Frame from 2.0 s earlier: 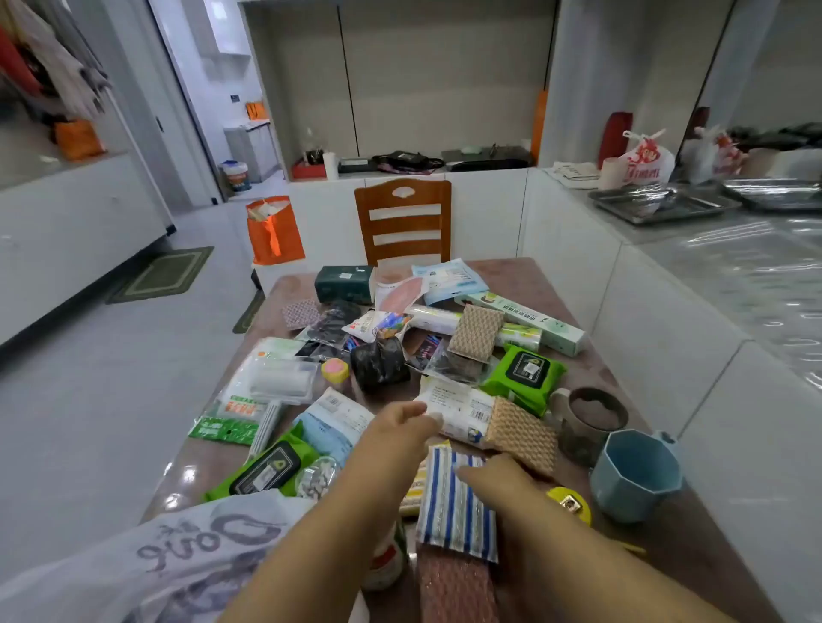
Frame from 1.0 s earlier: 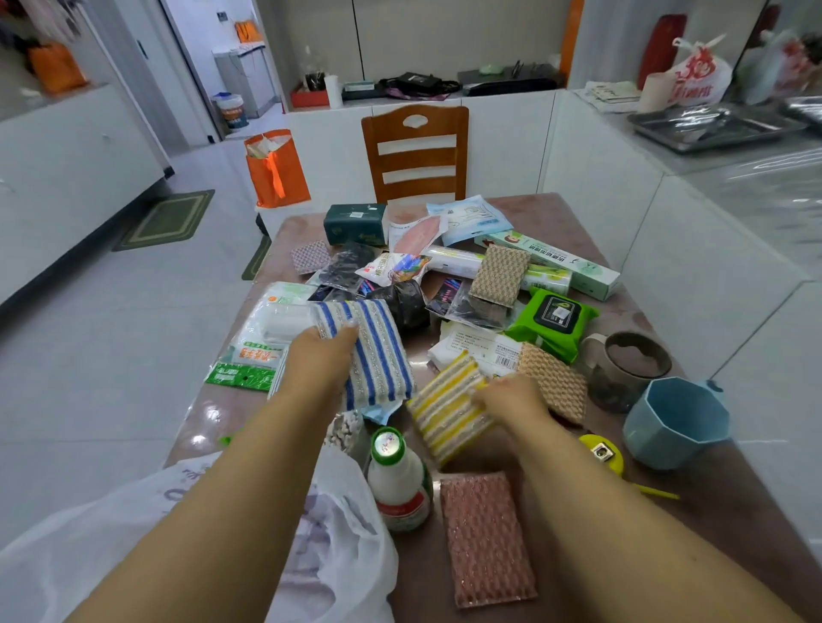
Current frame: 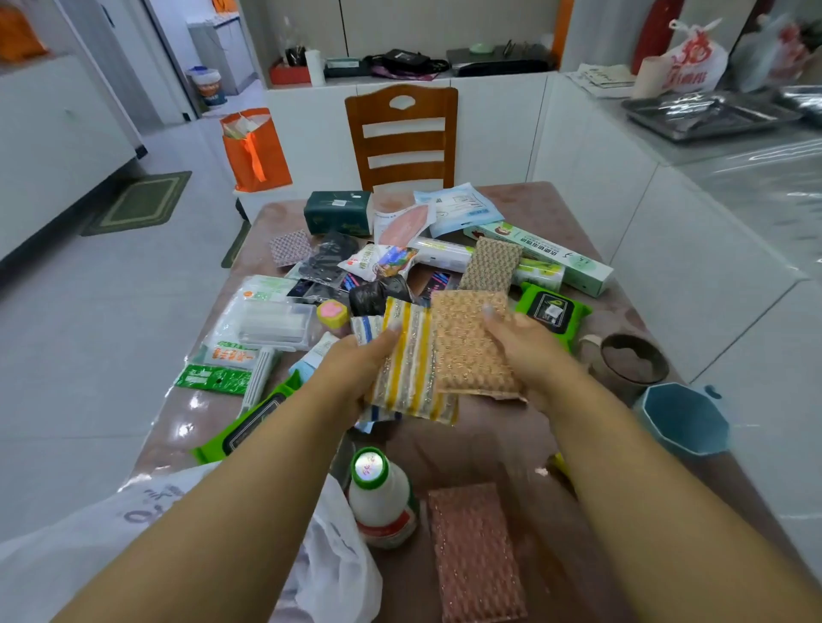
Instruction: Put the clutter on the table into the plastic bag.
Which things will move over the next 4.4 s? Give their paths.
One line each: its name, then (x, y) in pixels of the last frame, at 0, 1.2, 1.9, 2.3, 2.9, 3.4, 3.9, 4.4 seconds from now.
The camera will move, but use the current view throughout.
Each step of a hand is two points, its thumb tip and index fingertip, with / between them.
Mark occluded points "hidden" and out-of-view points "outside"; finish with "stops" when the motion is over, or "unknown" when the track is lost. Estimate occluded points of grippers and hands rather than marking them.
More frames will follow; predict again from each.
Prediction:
blue striped sponge: (367, 353) (162, 574) hidden hidden hidden hidden hidden hidden
yellow striped sponge: (412, 362) hidden hidden hidden hidden hidden hidden outside
orange-tan woven sponge: (473, 343) (164, 479) (213, 604) stops
pink woven sponge: (475, 552) (236, 471) (246, 617) stops
white plastic shopping bag: (205, 565) (205, 565) outside outside outside stops
clear packet of pale green rolls: hidden hidden hidden hidden (315, 441) (286, 442) (153, 577) (189, 597)
left hand: (405, 327)/(406, 342) (157, 414)/(212, 427) (140, 514)/(126, 477) (211, 454)/(205, 441) (254, 390)/(280, 414) (228, 352)/(270, 402) (83, 491)/(117, 528) (112, 538)/(134, 583)
right hand: (475, 307)/(478, 328) (186, 402)/(197, 408) (236, 475)/(275, 451) (303, 438)/(331, 403) (282, 422)/(313, 388) (240, 421)/(288, 376) (90, 561)/(124, 521) (166, 566)/(164, 532)

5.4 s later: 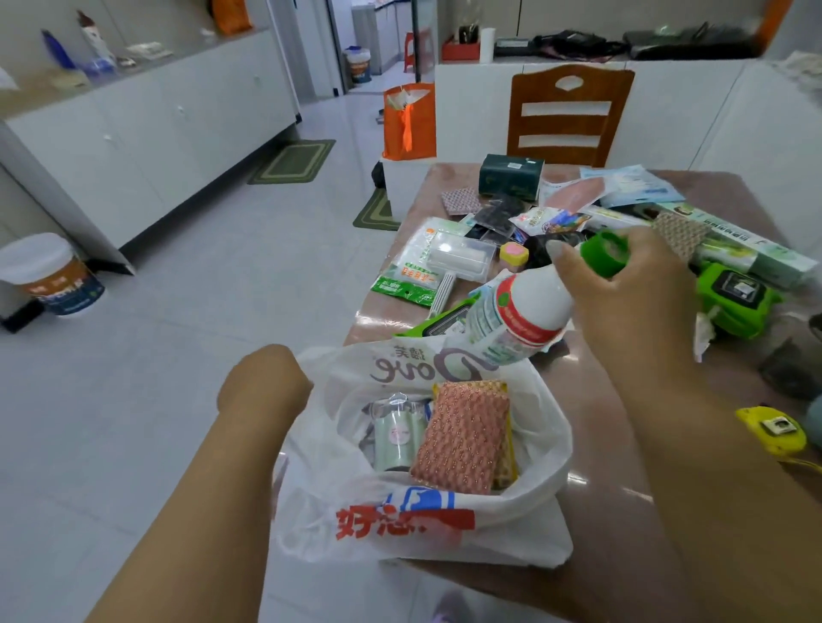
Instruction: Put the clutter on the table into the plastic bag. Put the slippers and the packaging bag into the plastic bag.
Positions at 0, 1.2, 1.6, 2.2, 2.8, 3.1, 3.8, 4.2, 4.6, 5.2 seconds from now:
white plastic shopping bag: (421, 482) (439, 463) (448, 477) (416, 459) (553, 438) (637, 431) (614, 469) (585, 476) (646, 434) (640, 373)
white bottle with green cap: (529, 308) (549, 386) stops
yellow tape measure: (773, 430) (773, 430) (715, 399) (629, 400) (629, 400) (629, 400) (629, 400) (629, 400) (629, 400) hidden
left hand: (299, 380)/(284, 390) (394, 283)/(408, 303) (389, 287)/(403, 304) (349, 279)/(329, 301) (480, 260)/(451, 282) (547, 244)/(519, 234) (608, 385)/(564, 386) (578, 378)/(574, 378) (671, 268)/(669, 285) (631, 252)/(610, 258)
right hand: (551, 232)/(586, 247) (685, 373)/(717, 367) (714, 402)/(738, 410) (474, 341)/(508, 324) (703, 321)/(703, 333) (700, 324)/(737, 283) (669, 505)/(638, 373) (611, 521)/(614, 545) (718, 233)/(689, 273) (684, 229)/(698, 245)

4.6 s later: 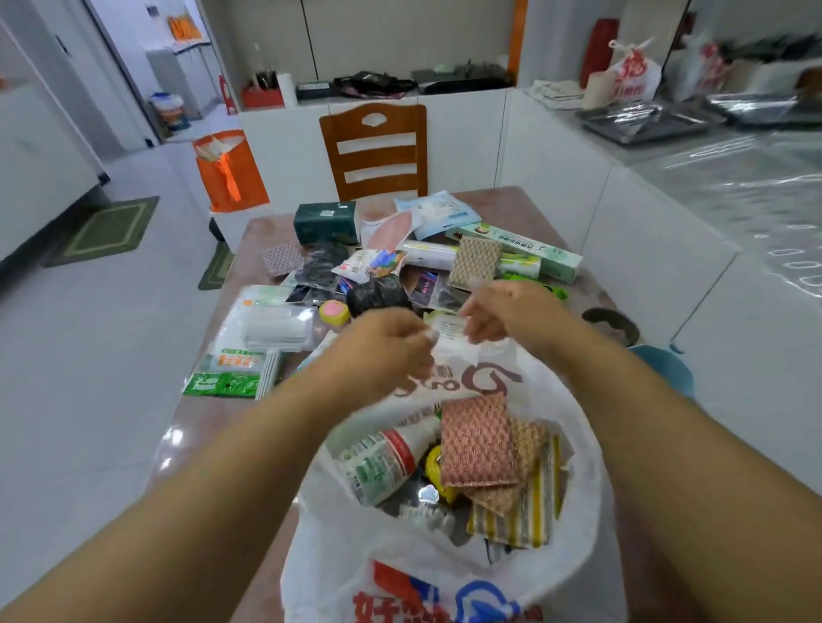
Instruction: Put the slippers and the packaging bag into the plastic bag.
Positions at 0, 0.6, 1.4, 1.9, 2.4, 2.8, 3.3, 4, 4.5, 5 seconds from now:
white plastic shopping bag: (456, 514) (475, 403) stops
brown checked sponge: (475, 262) (473, 263) (477, 246) (470, 249) (464, 238) (447, 247) (429, 233) (366, 261) (350, 271) (333, 285)
clear pack with black slipper-shaped pad: (437, 290) (437, 290) (442, 246) (437, 249) (425, 247) (409, 257) (381, 231) (371, 297) (360, 303) (359, 305)
clear pack with black slipper-shaped pad: (320, 270) (320, 270) (320, 270) (320, 270) (320, 270) (325, 262) (333, 214) (353, 222) (334, 238) hidden
white and pink flat packet: (387, 231) (387, 231) (387, 231) (387, 231) (387, 231) (387, 231) (387, 231) (387, 231) (396, 198) (339, 255)
left hand: (435, 332)/(441, 347) (436, 289)/(424, 296) (426, 244)/(376, 225) (422, 256)/(407, 248) (322, 255)/(302, 266) (333, 272)/(321, 282) (336, 226)/(359, 227) (361, 258)/(362, 262) (348, 263)/(346, 271) (334, 235)/(358, 252)
right hand: (470, 282)/(463, 322) (478, 254)/(495, 263) (477, 236)/(476, 251) (456, 241)/(459, 244) (448, 233)/(449, 233) (430, 242)/(431, 241) (413, 222)/(407, 226) (390, 225)/(394, 233) (404, 188)/(407, 182) (345, 262)/(336, 262)

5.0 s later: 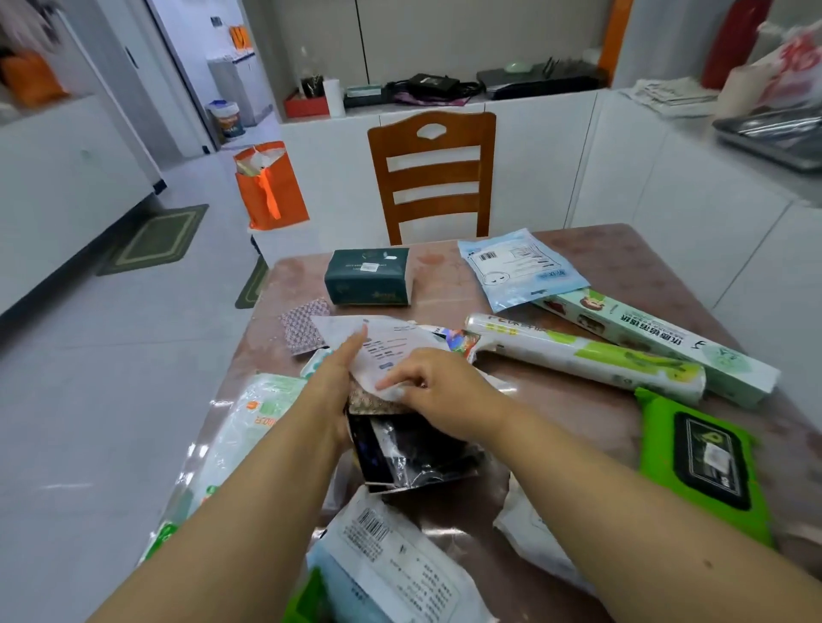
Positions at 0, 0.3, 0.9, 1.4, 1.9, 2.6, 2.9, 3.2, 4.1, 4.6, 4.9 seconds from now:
clear pack with black slipper-shaped pad: (411, 447) (422, 444) (438, 436) (415, 457) (449, 481) (483, 583) (493, 597) (504, 612) outside stops
white and pink flat packet: (383, 352) (414, 360) (417, 357) (358, 337) (402, 313) (554, 438) (443, 609) hidden hidden hidden hidden
light blue flat packet: (520, 268) (520, 268) (484, 286) (435, 363) (515, 382) (664, 496) (611, 594) outside outside stops
left hand: (377, 333)/(412, 359) (398, 379)/(398, 371) (402, 367)/(407, 365) (406, 373)/(412, 377) (461, 379)/(470, 381) outside outside outside outside (139, 543)/(168, 551) (207, 503)/(185, 505)
right hand: (392, 387)/(379, 382) (524, 273)/(517, 275) (491, 266)/(491, 266) (429, 422)/(431, 435) (550, 405)/(525, 379) (740, 589)/(733, 573) outside outside outside (386, 545)/(402, 570) (381, 467)/(386, 485)

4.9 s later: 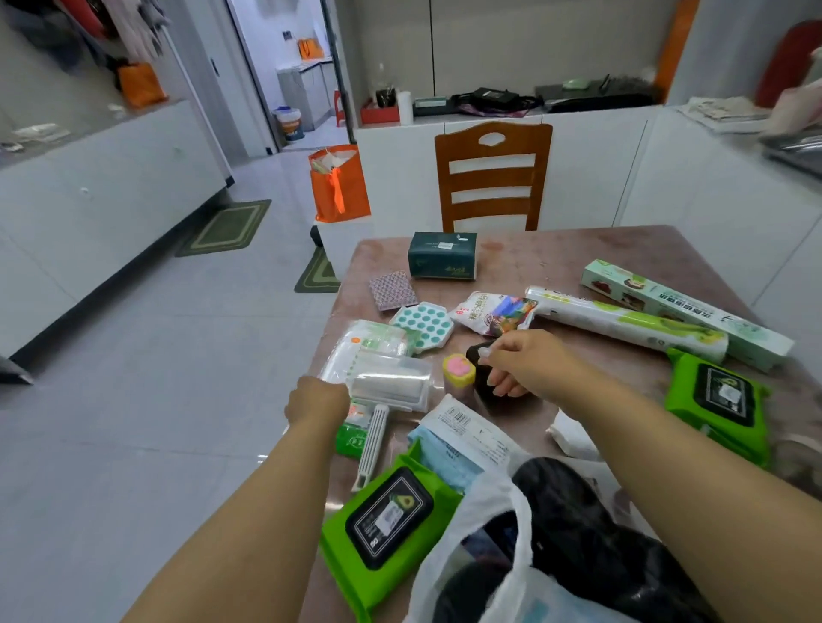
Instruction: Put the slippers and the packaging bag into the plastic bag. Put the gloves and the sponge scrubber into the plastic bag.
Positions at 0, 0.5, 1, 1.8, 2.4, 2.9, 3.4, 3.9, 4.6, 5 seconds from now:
white plastic shopping bag: (514, 565) (514, 565) (514, 565) (514, 565) (514, 565) (514, 565) (514, 565) outside outside outside
green and white pack of disposable gloves: (360, 383) (358, 381) (415, 268) (518, 327) (512, 334) (523, 331) (531, 292) (705, 374) outside outside
purple woven sponge: (393, 290) (393, 290) (394, 288) (395, 285) (518, 292) (534, 294) (552, 265) (736, 341) outside hidden
left hand: (338, 391)/(319, 396) (343, 356)/(333, 366) (384, 251)/(387, 263) (399, 291)/(373, 301) (484, 287)/(478, 301) (427, 305)/(402, 319) (469, 228)/(483, 253) (629, 495)/(538, 438) (429, 379)/(485, 433) (452, 428)/(488, 449)
right hand: (480, 354)/(483, 366) (480, 345)/(481, 356) (532, 312)/(532, 318) (526, 300)/(523, 302) (522, 281)/(518, 292) (532, 288)/(530, 298) (551, 260)/(541, 269) (718, 323)/(718, 319) (557, 554)/(531, 505) (548, 596)/(524, 559)

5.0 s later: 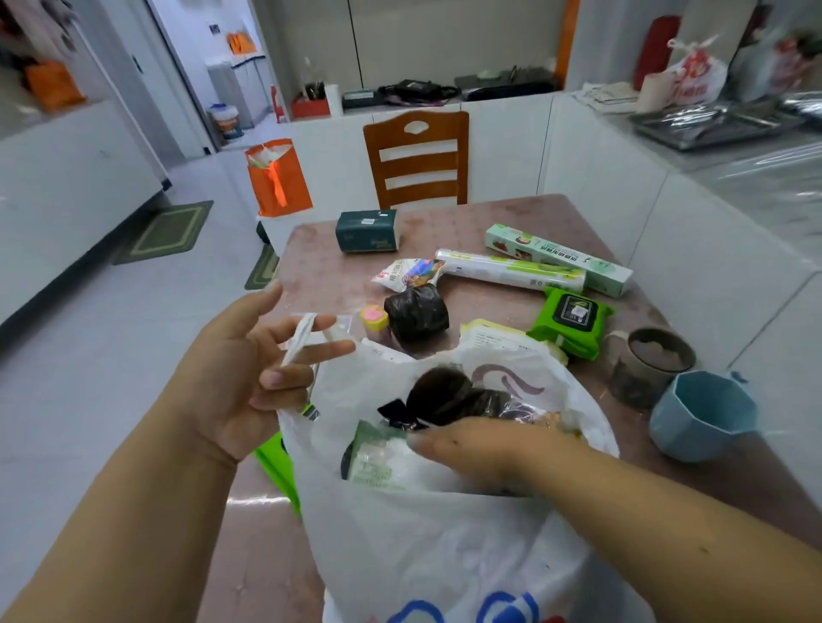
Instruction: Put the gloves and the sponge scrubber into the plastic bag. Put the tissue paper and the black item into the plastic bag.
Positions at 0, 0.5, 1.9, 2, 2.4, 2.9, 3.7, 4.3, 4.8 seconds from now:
white plastic shopping bag: (456, 520) (454, 499) (470, 486) (470, 486) (470, 486) (470, 486) (446, 493) (445, 476) (423, 478)
clear pack with black slipper-shaped pad: (450, 401) (443, 409) (455, 381) stops
green and white pack of disposable gloves: (411, 465) (456, 458) (456, 458) (456, 458) (456, 458) (456, 458) hidden hidden hidden
blue and white wipes pack: hidden hidden (390, 363) (398, 355) (410, 292) (461, 319) (435, 400) (415, 465) (415, 465)
white and yellow wipes pack: (507, 342) (507, 342) (484, 349) (485, 340) (490, 249) (527, 304) (467, 416) (417, 420) (417, 420)
black roll of garbage bags: (416, 312) (416, 312) (416, 312) (416, 312) (416, 312) (416, 312) (416, 312) (416, 312) (421, 334)
left hand: (290, 285)/(337, 318) (317, 287)/(361, 324) (399, 364)/(378, 365) (409, 358)/(383, 359) (406, 261)/(386, 268) (410, 200)/(410, 259) (313, 259)/(339, 272) (294, 272)/(319, 288) (298, 273)/(322, 287)
right hand: (409, 435)/(408, 429) (422, 393)/(428, 410) (463, 344)/(479, 337) (463, 335)/(477, 329) (483, 221)/(482, 220) (517, 253)/(482, 265) (368, 431)/(363, 404) (434, 304)/(440, 282) (437, 347)/(429, 304)

